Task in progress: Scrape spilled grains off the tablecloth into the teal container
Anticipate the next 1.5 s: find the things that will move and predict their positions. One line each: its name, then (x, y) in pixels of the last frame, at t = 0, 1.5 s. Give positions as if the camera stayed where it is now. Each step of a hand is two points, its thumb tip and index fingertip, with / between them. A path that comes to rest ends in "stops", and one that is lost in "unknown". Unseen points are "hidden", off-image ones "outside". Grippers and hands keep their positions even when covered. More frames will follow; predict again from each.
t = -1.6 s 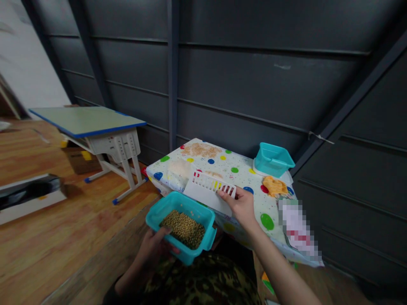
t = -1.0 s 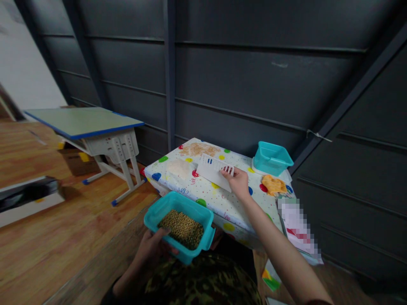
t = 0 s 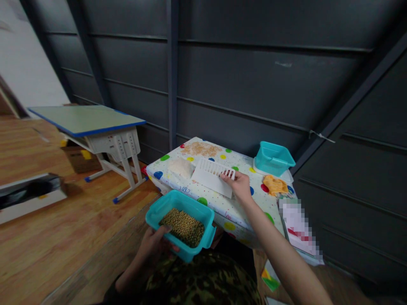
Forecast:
white slotted plastic scraper: (214, 177) (234, 172)
right hand: (220, 174)/(222, 178) (237, 169)/(240, 178)

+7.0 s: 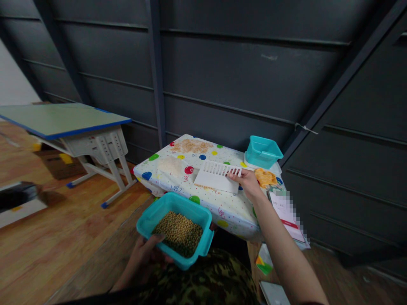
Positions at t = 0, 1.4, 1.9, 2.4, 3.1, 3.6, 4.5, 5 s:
teal container of grains: hidden hidden (184, 232) (193, 232) (195, 232) (193, 231) (190, 228) (189, 227)
white slotted plastic scraper: (218, 177) (217, 181) (220, 183) (233, 190) (243, 206) (233, 210) (231, 201) (232, 197)
right hand: (226, 175)/(228, 175) (225, 178)/(227, 177) (229, 182)/(231, 181) (241, 189)/(243, 191) (252, 204)/(251, 207) (243, 210)/(244, 215) (240, 202)/(241, 210) (240, 199)/(240, 203)

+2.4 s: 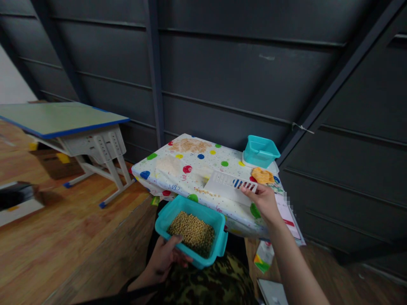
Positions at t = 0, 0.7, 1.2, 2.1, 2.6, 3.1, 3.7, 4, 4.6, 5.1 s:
teal container of grains: (191, 230) (193, 231) (191, 229) (188, 227) (187, 226) (186, 225) stops
white slotted plastic scraper: (230, 189) (240, 204) (230, 208) (229, 199) (229, 195) (224, 197) (223, 195) (222, 186) (217, 184) (214, 188)
right hand: (239, 187)/(240, 190) (249, 202)/(248, 206) (240, 208)/(241, 213) (238, 200)/(238, 208) (238, 197)/(237, 201) (233, 198)/(233, 205) (232, 198)/(230, 201) (229, 188)/(229, 192) (225, 185)/(229, 196) (222, 189)/(225, 197)

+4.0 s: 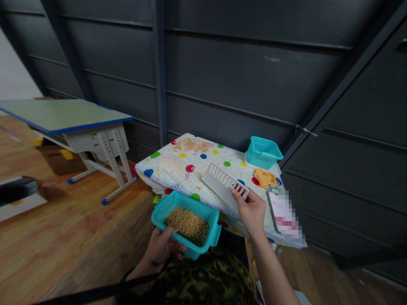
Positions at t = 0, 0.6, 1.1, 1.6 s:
white slotted plastic scraper: (225, 186) (220, 185) (217, 188) (216, 190)
right hand: (232, 188)/(231, 193) (227, 185)/(231, 196) (225, 189)/(227, 197) (223, 191)/(224, 198)

